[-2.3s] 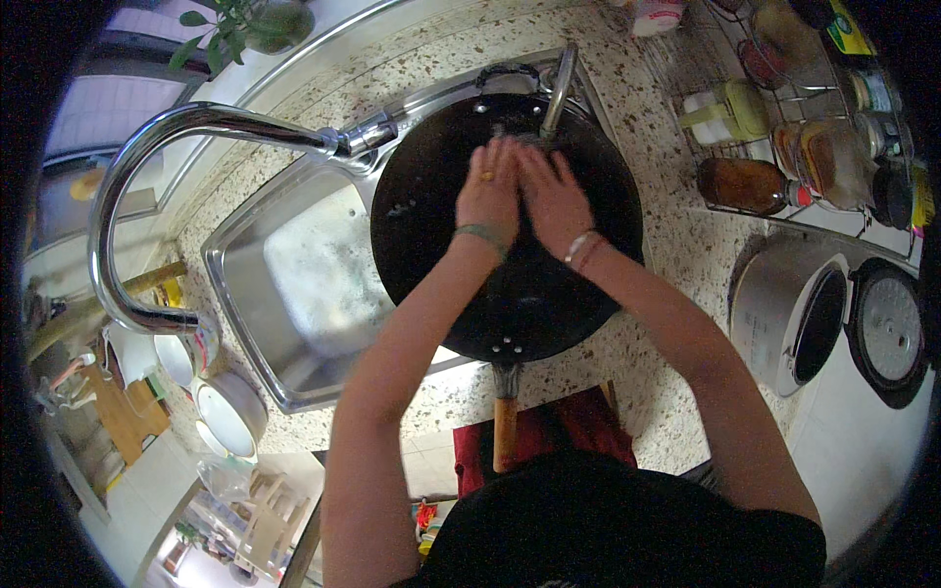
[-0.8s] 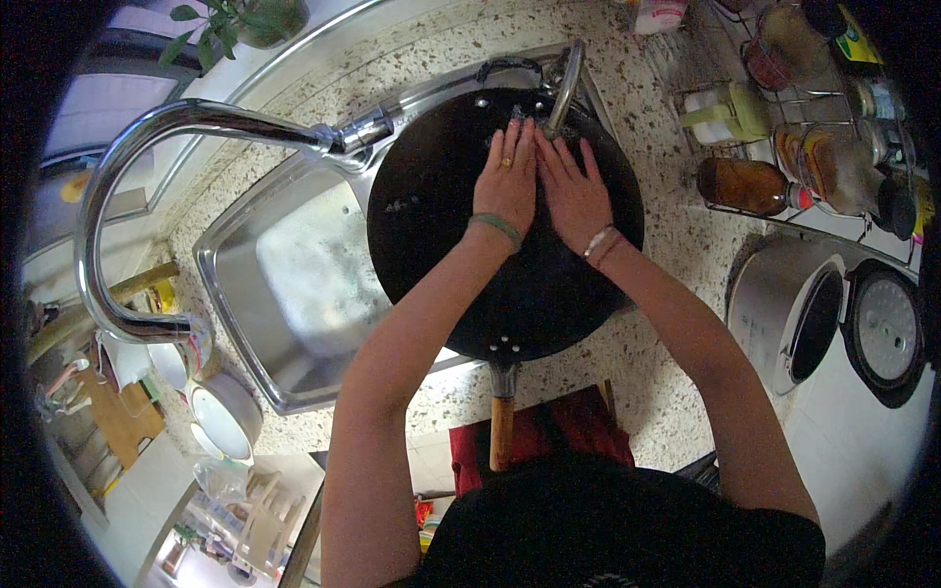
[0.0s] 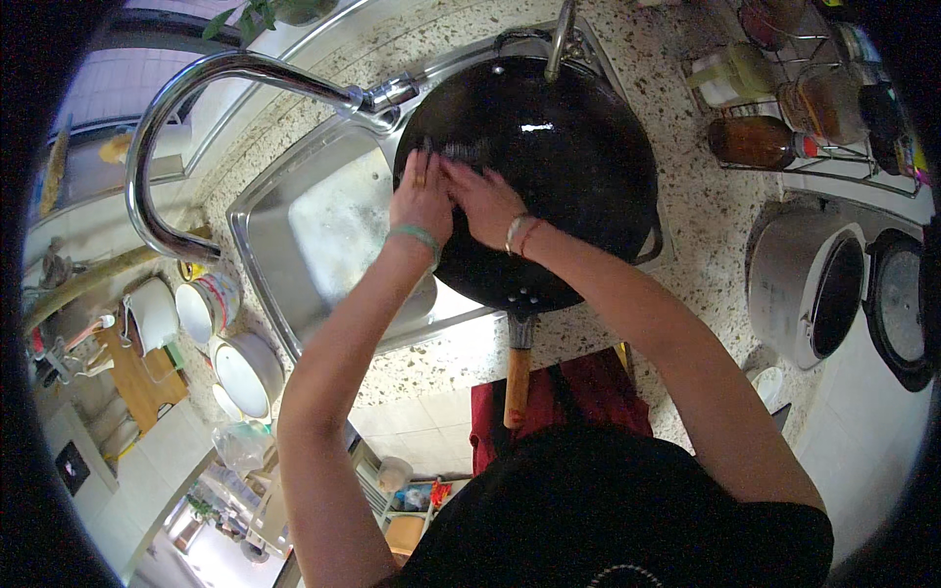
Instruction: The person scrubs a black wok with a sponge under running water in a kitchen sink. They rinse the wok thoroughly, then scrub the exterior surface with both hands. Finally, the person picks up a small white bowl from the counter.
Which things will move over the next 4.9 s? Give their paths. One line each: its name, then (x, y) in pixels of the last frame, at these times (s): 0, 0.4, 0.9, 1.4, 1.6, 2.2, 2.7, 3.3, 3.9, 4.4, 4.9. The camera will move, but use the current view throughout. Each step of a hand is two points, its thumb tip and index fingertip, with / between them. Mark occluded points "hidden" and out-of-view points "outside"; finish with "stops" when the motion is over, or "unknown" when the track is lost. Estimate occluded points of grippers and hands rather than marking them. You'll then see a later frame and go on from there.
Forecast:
gray scouring pad: (457, 153) (471, 167) (518, 207) (533, 247) (497, 244) (554, 249) (531, 250) (534, 247) (599, 178) (556, 171) (534, 156)
left hand: (450, 201)/(442, 166) (476, 219)/(464, 181) (526, 255)/(514, 216) (531, 291)/(540, 277) (500, 287)/(507, 271) (550, 294)/(555, 280) (532, 293)/(535, 274) (530, 289)/(529, 256) (598, 229)/(599, 191) (554, 222)/(553, 185) (541, 208)/(535, 172)
right hand: (464, 201)/(443, 175) (495, 206)/(469, 185) (546, 233)/(519, 217) (556, 283)/(532, 270) (531, 282)/(507, 270) (578, 285)/(554, 279) (564, 280)/(538, 280) (559, 284)/(540, 268) (617, 224)/(604, 197) (573, 213)/(558, 190) (559, 209)/(538, 178)

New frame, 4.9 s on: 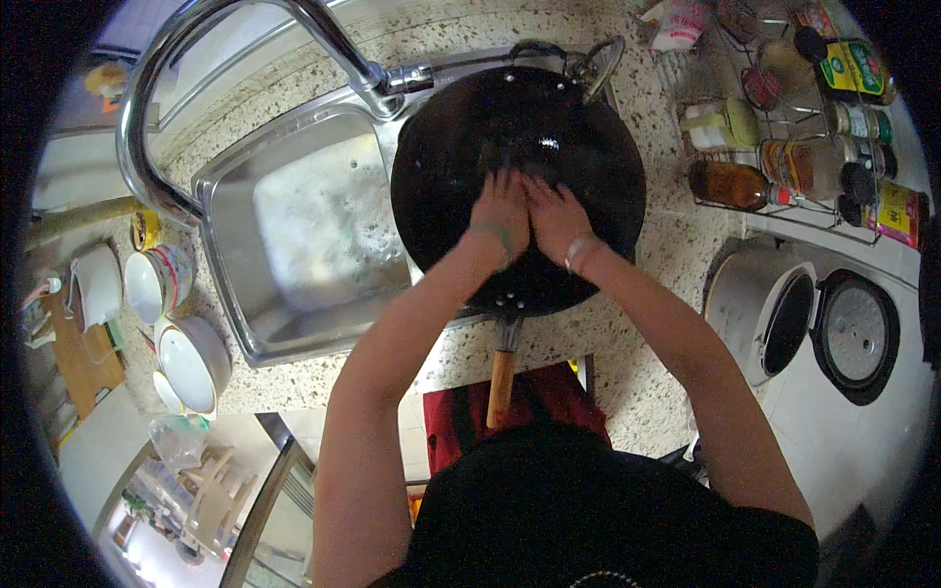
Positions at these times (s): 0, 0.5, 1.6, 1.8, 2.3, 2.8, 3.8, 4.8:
gray scouring pad: (522, 168) (526, 181) (561, 216) (547, 122) (555, 129) (551, 149) (537, 128) (570, 155)
left hand: (521, 218)/(520, 183) (521, 227)/(521, 191) (548, 263)/(550, 224) (544, 166)/(541, 130) (554, 179)/(550, 137) (552, 213)/(546, 165) (547, 197)/(538, 148) (561, 216)/(561, 178)
right hand: (538, 221)/(521, 190) (541, 221)/(527, 194) (571, 256)/(558, 229) (557, 169)/(549, 139) (570, 174)/(558, 147) (566, 199)/(556, 171) (561, 175)/(547, 147) (578, 207)/(569, 178)

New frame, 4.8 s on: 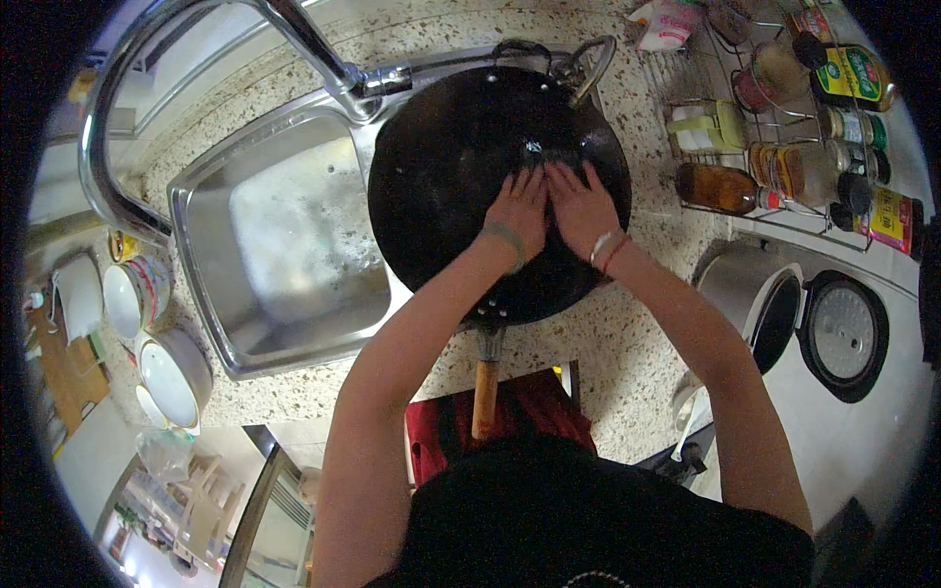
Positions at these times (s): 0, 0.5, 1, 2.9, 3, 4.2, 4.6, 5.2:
gray scouring pad: (551, 157) (581, 152) (571, 148) (524, 242) (537, 235) (487, 220) (491, 188) (511, 228)
left hand: (542, 220)/(542, 181) (572, 207)/(569, 169) (566, 207)/(566, 168) (512, 286)/(518, 258) (524, 279)/(529, 249) (486, 266)/(489, 238) (488, 254)/(484, 228) (500, 271)/(504, 243)
right hand: (560, 211)/(550, 182) (588, 200)/(577, 169) (584, 198)/(572, 169) (531, 285)/(518, 260) (543, 276)/(532, 249) (505, 262)/(491, 242) (504, 249)/(492, 228) (520, 270)/(511, 249)

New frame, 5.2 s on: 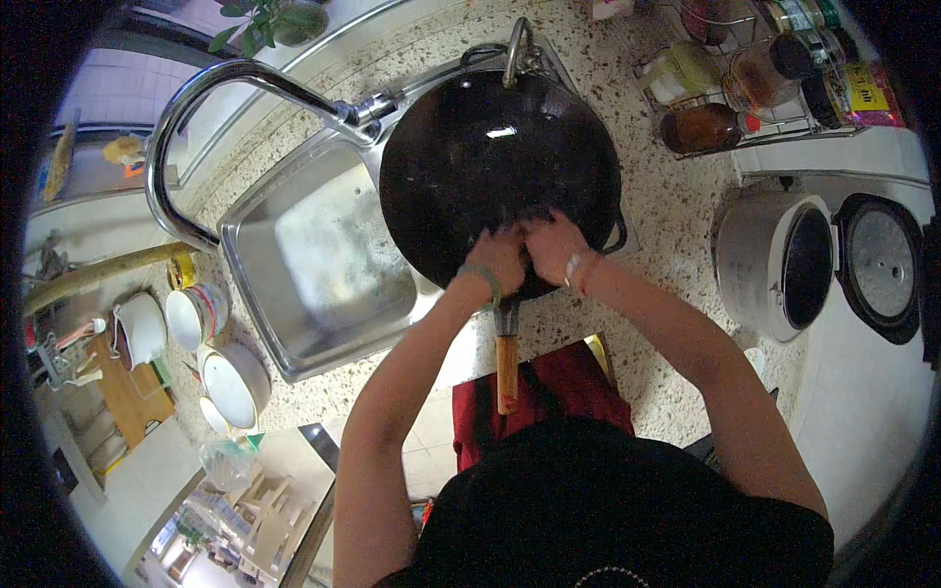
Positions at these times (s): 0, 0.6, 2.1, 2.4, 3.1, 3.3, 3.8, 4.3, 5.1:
gray scouring pad: (522, 215) (484, 250) (505, 239) (515, 228) stops
small white bowl of rice: (753, 362) (753, 362) (753, 362) (753, 362) (753, 362) (753, 362) (729, 358) (721, 362) (488, 386)
white plastic rice paddle: hidden hidden (745, 383) (745, 383) (745, 383) (745, 383) (728, 367) (718, 369) (495, 387)
left hand: (517, 256)/(518, 230) (470, 287)/(471, 268) (449, 251)/(483, 237) (426, 277)/(417, 245) (619, 334)/(635, 310) (707, 371)/(709, 350) (723, 349)/(718, 325) (709, 361)/(711, 334) (458, 401)/(442, 358)
right hand: (534, 252)/(524, 234) (493, 283)/(471, 267) (586, 193)/(526, 196) (485, 254)/(483, 241) (695, 356)/(675, 322) (752, 395)/(745, 368) (758, 367)/(749, 356) (746, 362)/(734, 355) (528, 411)/(567, 356)

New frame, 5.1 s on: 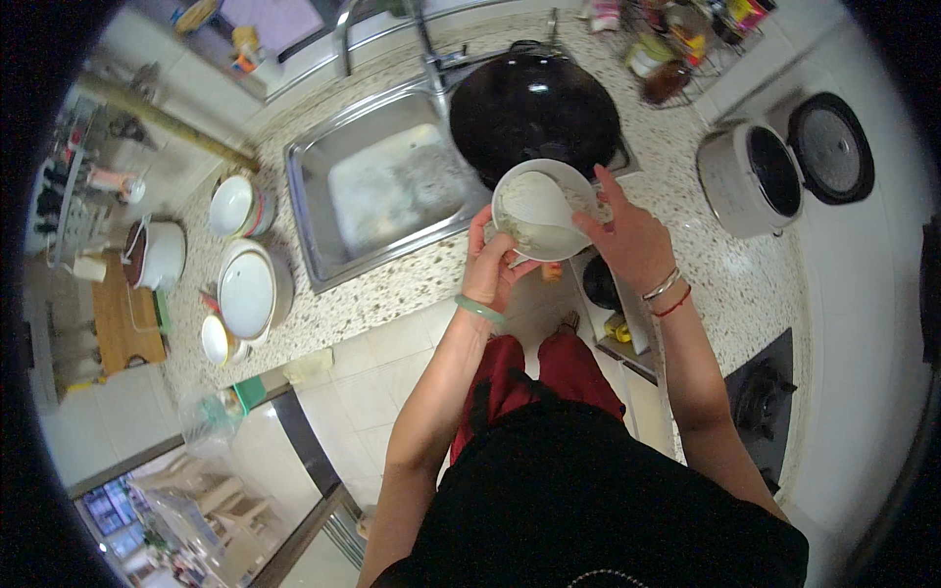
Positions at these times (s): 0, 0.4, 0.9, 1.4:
small white bowl of rice: (544, 210) (422, 224) (381, 213) (358, 230)
white plastic rice paddle: (550, 207) (408, 223) (365, 176) hidden
left hand: (513, 241)/(499, 207) (402, 257)/(390, 236) (367, 243)/(356, 231) (345, 264)/(335, 251)
right hand: (581, 218)/(604, 172) (462, 234)/(437, 202) (415, 192)/(395, 174) (415, 195)/(416, 195)

